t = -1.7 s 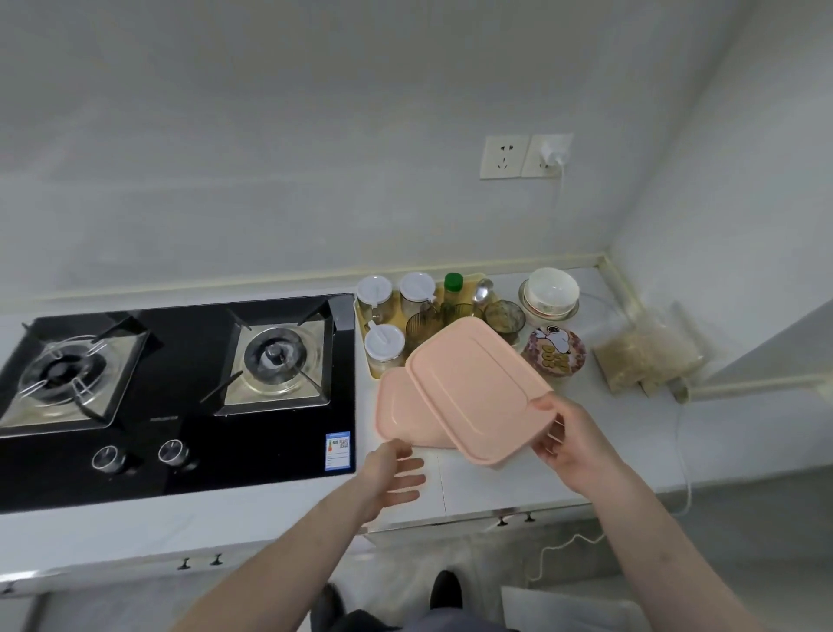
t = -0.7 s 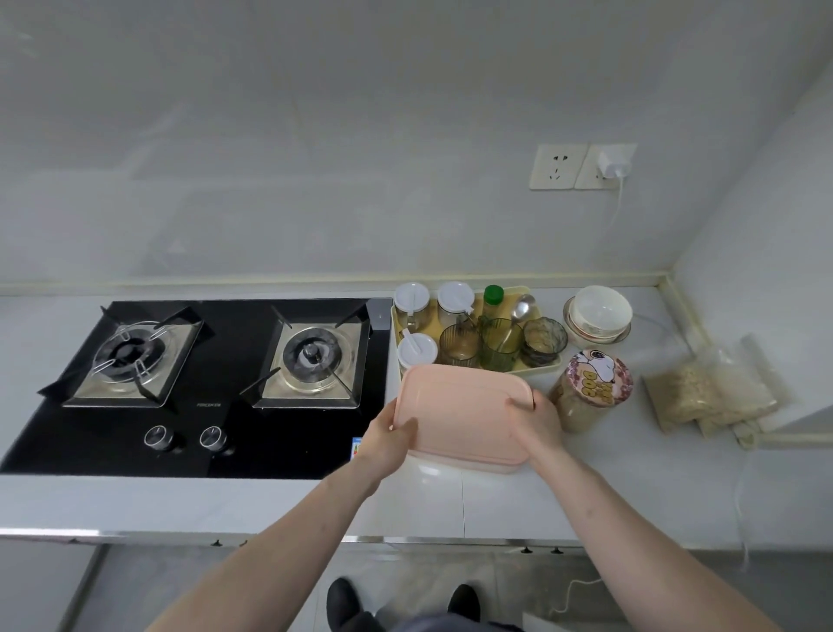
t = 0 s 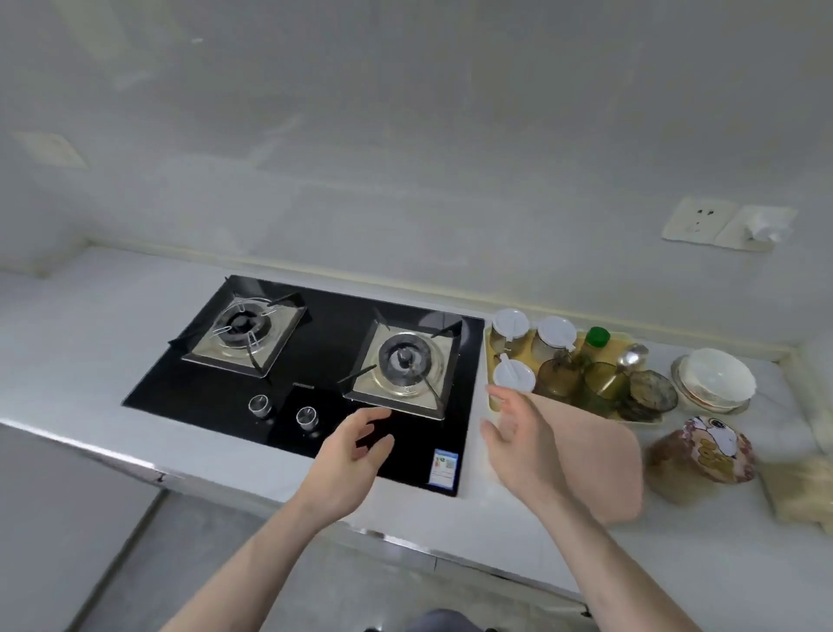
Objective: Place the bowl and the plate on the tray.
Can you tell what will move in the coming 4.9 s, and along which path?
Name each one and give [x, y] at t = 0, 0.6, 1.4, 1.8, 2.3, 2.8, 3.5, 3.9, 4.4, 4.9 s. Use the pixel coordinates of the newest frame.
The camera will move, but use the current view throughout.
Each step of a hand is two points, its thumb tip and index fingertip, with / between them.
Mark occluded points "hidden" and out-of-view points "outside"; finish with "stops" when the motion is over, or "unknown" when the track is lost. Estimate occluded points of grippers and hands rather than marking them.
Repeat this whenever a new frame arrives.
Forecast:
left hand: [389, 435]/[392, 410] outside outside outside unknown
right hand: [485, 420]/[485, 387] [52, 489]/[17, 462] outside outside outside outside outside outside outside outside

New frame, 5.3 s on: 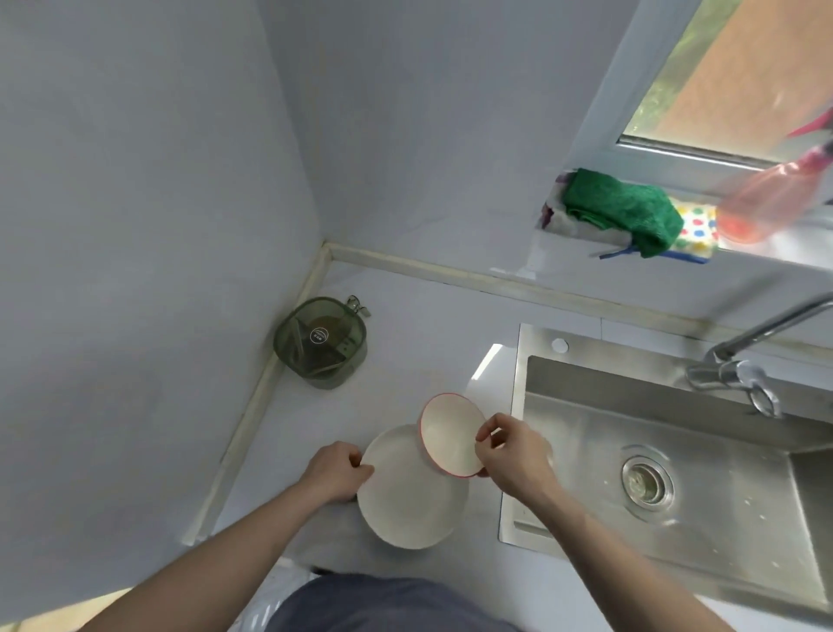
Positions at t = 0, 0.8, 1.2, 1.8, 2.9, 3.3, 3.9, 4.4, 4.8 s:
white plate: [413, 489] [426, 488] [512, 517] outside hidden hidden hidden hidden hidden
white bowl with red rim: [453, 434] [434, 477] [519, 506] outside hidden hidden hidden hidden hidden
left hand: [368, 468]/[357, 479] [377, 468]/[380, 476] [446, 474]/[441, 494] outside unknown
right hand: [490, 445]/[482, 444] [462, 495]/[462, 491] [573, 519]/[597, 506] outside unknown

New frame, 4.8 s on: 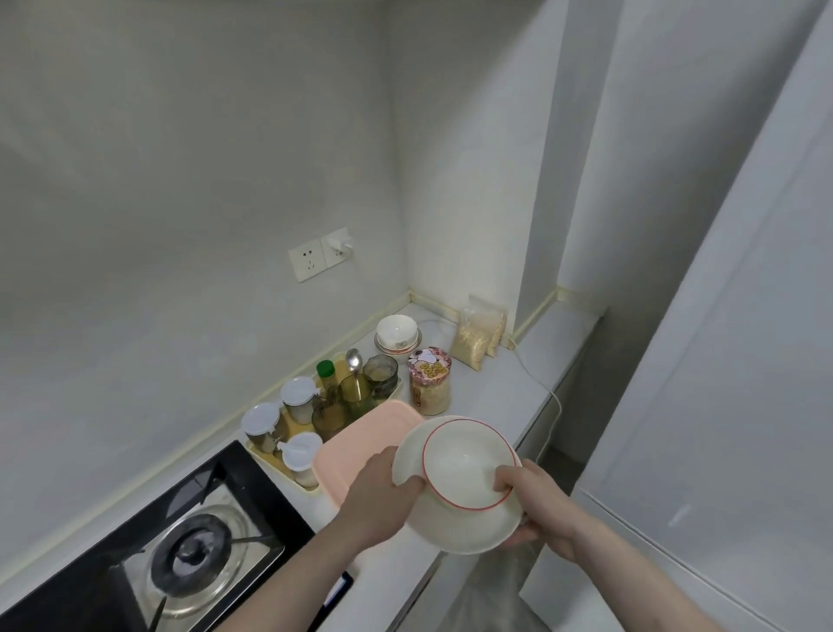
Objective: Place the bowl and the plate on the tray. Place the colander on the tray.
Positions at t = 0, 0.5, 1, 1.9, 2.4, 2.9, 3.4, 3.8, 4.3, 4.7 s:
white plate: [458, 486] [490, 406] [491, 401] [489, 386] [487, 384] [492, 385] [492, 385] hidden hidden hidden
white bowl with red rim: [469, 464] [519, 392] [508, 395] [504, 385] [498, 382] [502, 381] [502, 381] hidden hidden hidden
left hand: [426, 469]/[420, 452] [457, 407]/[454, 388] [414, 415]/[400, 396] [417, 438]/[376, 404] [416, 440]/[377, 404] [415, 437]/[378, 407] [318, 631]/[278, 598] outside unknown
right hand: [498, 487]/[490, 477] [525, 423]/[519, 419] [515, 422]/[515, 417] [504, 398]/[518, 403] [503, 397]/[524, 392] [483, 404]/[510, 403] [329, 520]/[309, 506] outside unknown

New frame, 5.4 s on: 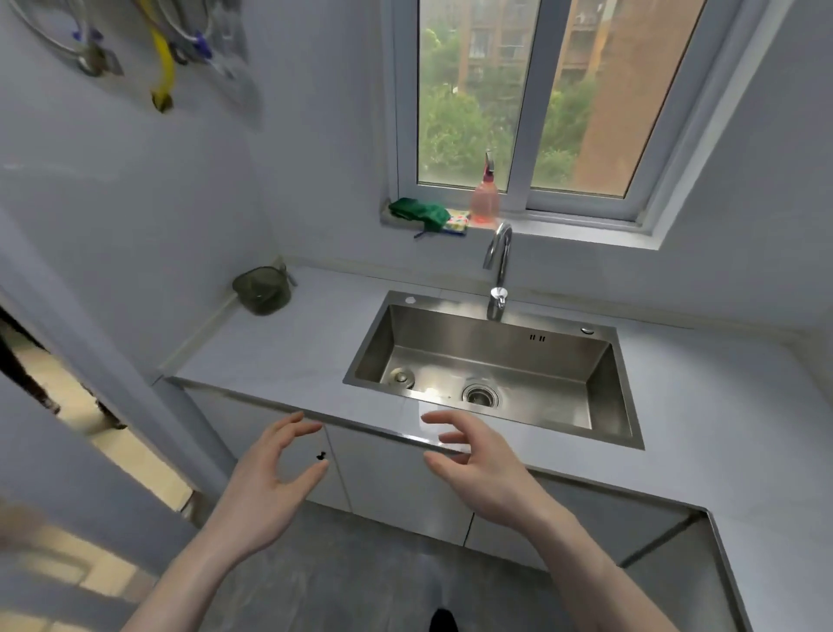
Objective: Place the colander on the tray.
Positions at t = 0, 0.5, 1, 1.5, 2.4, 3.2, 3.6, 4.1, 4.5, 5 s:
translucent green container with handle: [263, 289] [263, 289] [263, 289] [260, 285] [332, 330] [387, 330] [481, 365] [650, 546] outside outside
left hand: [326, 459]/[323, 425] [323, 346]/[318, 328] [275, 286]/[266, 281] [256, 279]/[247, 291] [313, 320]/[324, 314] [379, 297]/[386, 298] [468, 348]/[484, 330] [621, 518]/[675, 505] outside outside
right hand: [429, 449]/[423, 416] [394, 329]/[388, 313] [366, 290]/[362, 276] [334, 274]/[334, 263] [339, 317]/[350, 322] [379, 325]/[395, 346] [478, 363]/[499, 395] [661, 569]/[641, 582] outside outside

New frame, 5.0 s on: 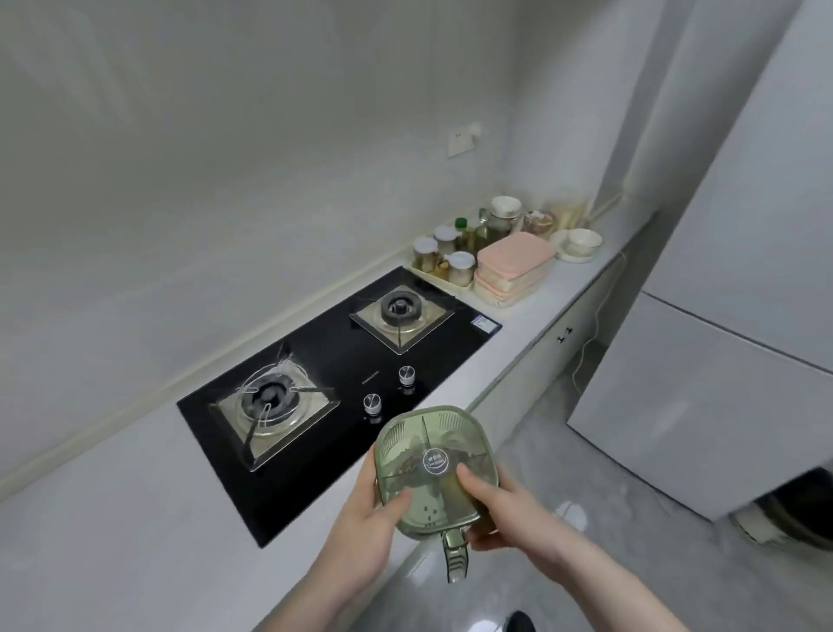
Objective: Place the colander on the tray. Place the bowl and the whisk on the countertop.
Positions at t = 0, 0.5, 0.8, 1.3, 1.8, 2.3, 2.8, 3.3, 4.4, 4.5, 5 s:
translucent green container with handle: [436, 469] [539, 363] [599, 311] [609, 266] [603, 253] [589, 250] [580, 241] [638, 155] hidden hidden hidden
left hand: [410, 487]/[399, 437] [503, 382]/[496, 346] [558, 334]/[561, 303] [581, 285]/[577, 274] [586, 259]/[570, 257] [573, 248]/[564, 247] [571, 243]/[567, 239] [584, 122]/[584, 109] outside outside outside
right hand: [457, 462]/[458, 473] [547, 369]/[539, 384] [603, 321]/[596, 337] [612, 281]/[610, 300] [608, 258]/[608, 279] [589, 256]/[591, 271] [591, 253]/[588, 252] [583, 135]/[582, 118] outside outside outside

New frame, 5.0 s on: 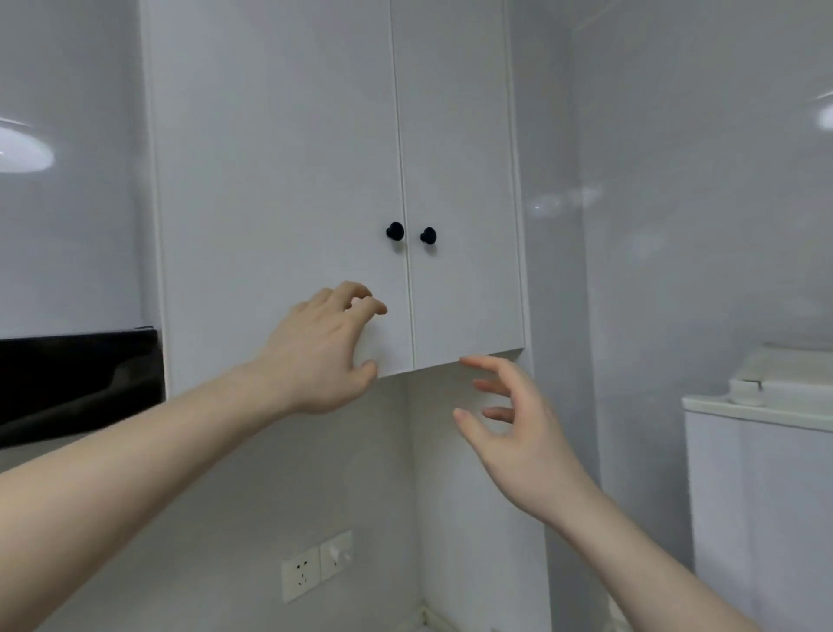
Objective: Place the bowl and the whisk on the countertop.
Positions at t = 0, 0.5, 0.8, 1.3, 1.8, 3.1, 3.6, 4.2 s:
white cabinet door with black knob: [276, 176] [276, 176] [331, 138] [461, 66] outside outside stops
white cabinet door with black knob: [459, 176] [459, 176] [459, 176] [459, 176] [459, 176] [521, 116] [619, 112] [632, 115]
left hand: [372, 361]/[378, 310] [408, 268]/[395, 235] [415, 264]/[405, 235] [476, 209]/[465, 177] [303, 6]/outside [389, 107]/[372, 49] [410, 124]/[388, 57] [410, 157]/[387, 104]
right hand: [461, 410]/[462, 361] [494, 392]/[503, 346] [492, 371]/[508, 332] [527, 334]/[529, 309] [430, 309]/[430, 269] [461, 258]/[485, 175] [647, 245]/[666, 202] [570, 256]/[588, 223]

